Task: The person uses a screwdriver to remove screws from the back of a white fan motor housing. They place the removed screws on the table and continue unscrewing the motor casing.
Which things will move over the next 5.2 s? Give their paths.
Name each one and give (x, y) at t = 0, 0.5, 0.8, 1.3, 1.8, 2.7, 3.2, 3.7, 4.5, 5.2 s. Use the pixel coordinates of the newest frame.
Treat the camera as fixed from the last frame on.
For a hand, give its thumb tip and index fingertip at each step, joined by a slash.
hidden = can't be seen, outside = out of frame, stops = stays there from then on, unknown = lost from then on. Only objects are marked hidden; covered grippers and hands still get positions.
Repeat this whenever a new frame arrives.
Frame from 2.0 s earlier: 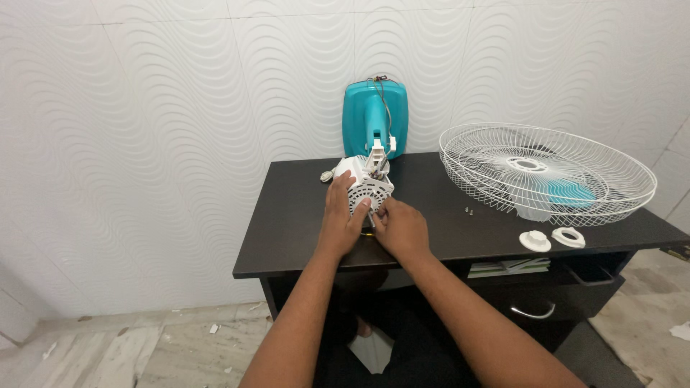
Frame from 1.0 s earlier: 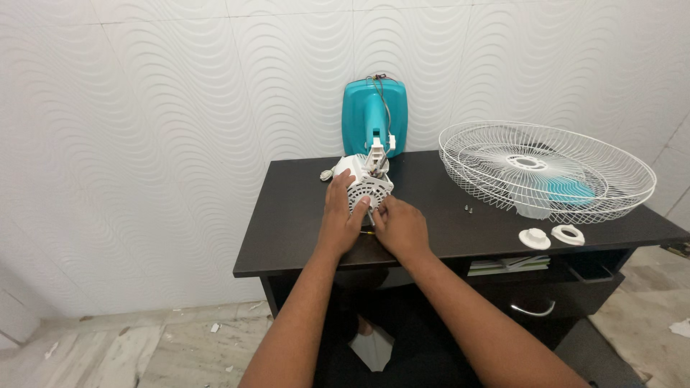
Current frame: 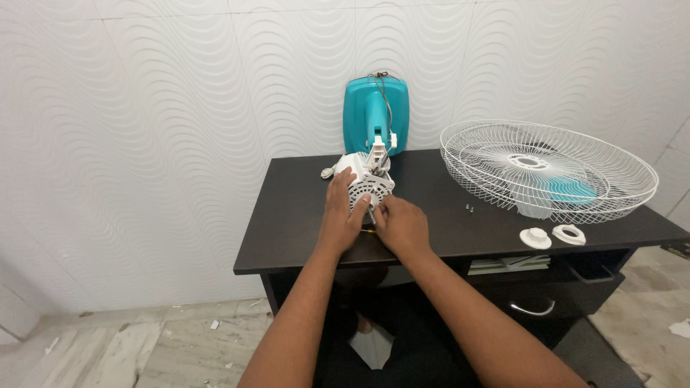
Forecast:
right hand: (374, 208)/(384, 213) (375, 212)/(385, 213) (374, 209)/(384, 212) (375, 212)/(384, 213) (375, 207)/(384, 212) (387, 203)/(393, 204) (402, 200)/(405, 197) (449, 219)/(453, 217) (461, 231)/(469, 216) (467, 217)/(468, 216)

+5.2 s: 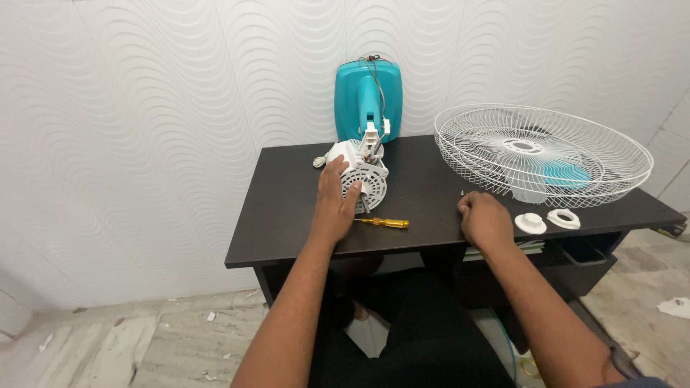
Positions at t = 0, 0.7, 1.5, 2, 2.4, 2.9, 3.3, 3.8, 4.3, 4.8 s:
small metal screw: hidden hidden (457, 212) (459, 213) (462, 209) hidden hidden hidden hidden (461, 198)
right hand: (461, 204)/(463, 204) (459, 208)/(462, 205) (460, 220)/(467, 211) (439, 239)/(451, 225) (437, 226)/(449, 214) (433, 215)/(451, 200) (432, 218)/(453, 204) stops

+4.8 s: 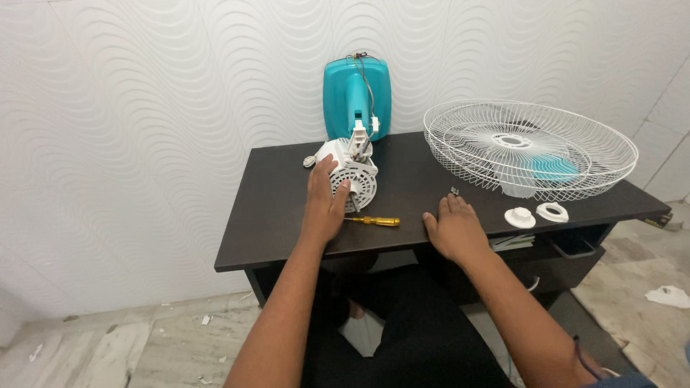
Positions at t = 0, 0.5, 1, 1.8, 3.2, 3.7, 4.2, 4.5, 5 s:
teal table fan body with white motor housing: (350, 148) (351, 146) (351, 146) (379, 149) (375, 144) stops
yellow screwdriver: (375, 220) (375, 220) (368, 218) (375, 207) (405, 195) (402, 195) (398, 192) (398, 193) (393, 189)
left hand: (344, 181)/(330, 158) (336, 183)/(329, 158) (332, 177)/(324, 178) (349, 194)/(335, 184) (387, 200)/(366, 152) (397, 200)/(369, 153) (392, 196)/(365, 152) stops
right hand: (427, 215)/(445, 199) (388, 224)/(393, 210) (379, 223)/(383, 227) (378, 210)/(386, 222) (401, 194)/(405, 186) (399, 197)/(401, 188) (394, 193)/(398, 183) (396, 194)/(399, 184) (386, 195)/(390, 190)

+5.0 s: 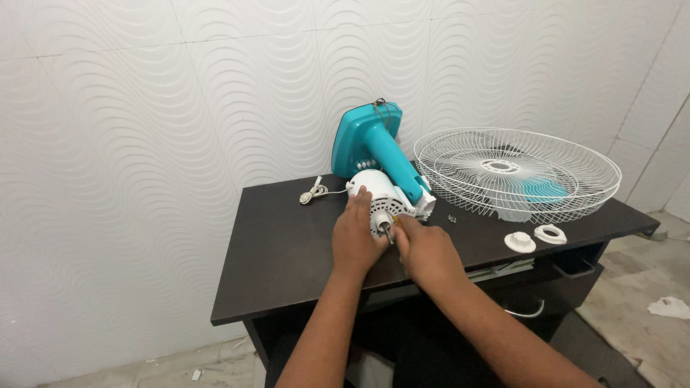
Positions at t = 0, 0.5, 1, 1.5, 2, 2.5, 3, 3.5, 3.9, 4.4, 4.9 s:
right hand: (395, 230)/(397, 225) (406, 233)/(396, 217) (408, 222)/(410, 227) (399, 226)/(399, 230) (394, 229)/(400, 224) (402, 225)/(391, 232) (395, 223)/(385, 232) (393, 235)/(394, 226) (394, 221)/(411, 220) (389, 227)/(392, 226) (392, 226)/(401, 231)

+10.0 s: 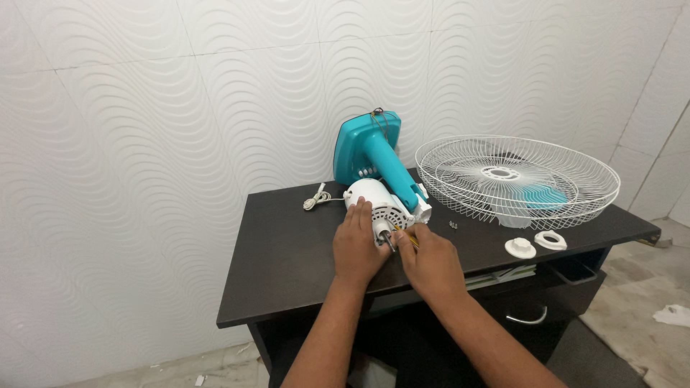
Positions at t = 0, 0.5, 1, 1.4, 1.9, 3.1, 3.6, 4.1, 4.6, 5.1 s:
yellow screwdriver: (408, 235) (405, 236) (406, 238) (407, 238) (409, 239) (407, 240) (409, 242) (412, 241) (410, 198) (401, 198)
left hand: (393, 235)/(367, 201) (393, 237)/(367, 203) (393, 237)/(367, 202) (392, 237)/(367, 202) (391, 236)/(367, 203) (390, 232)/(366, 202) (388, 233)/(367, 202) (392, 234)/(365, 202) (379, 244)/(360, 202) (373, 225)/(367, 217)
right hand: (398, 235)/(407, 241) (400, 234)/(408, 245) (400, 238)/(409, 241) (399, 236)/(404, 234) (399, 235)/(404, 235) (394, 235)/(405, 241) (396, 237)/(407, 235) (401, 234)/(401, 225) (400, 216)/(398, 205) (390, 225)/(393, 212)

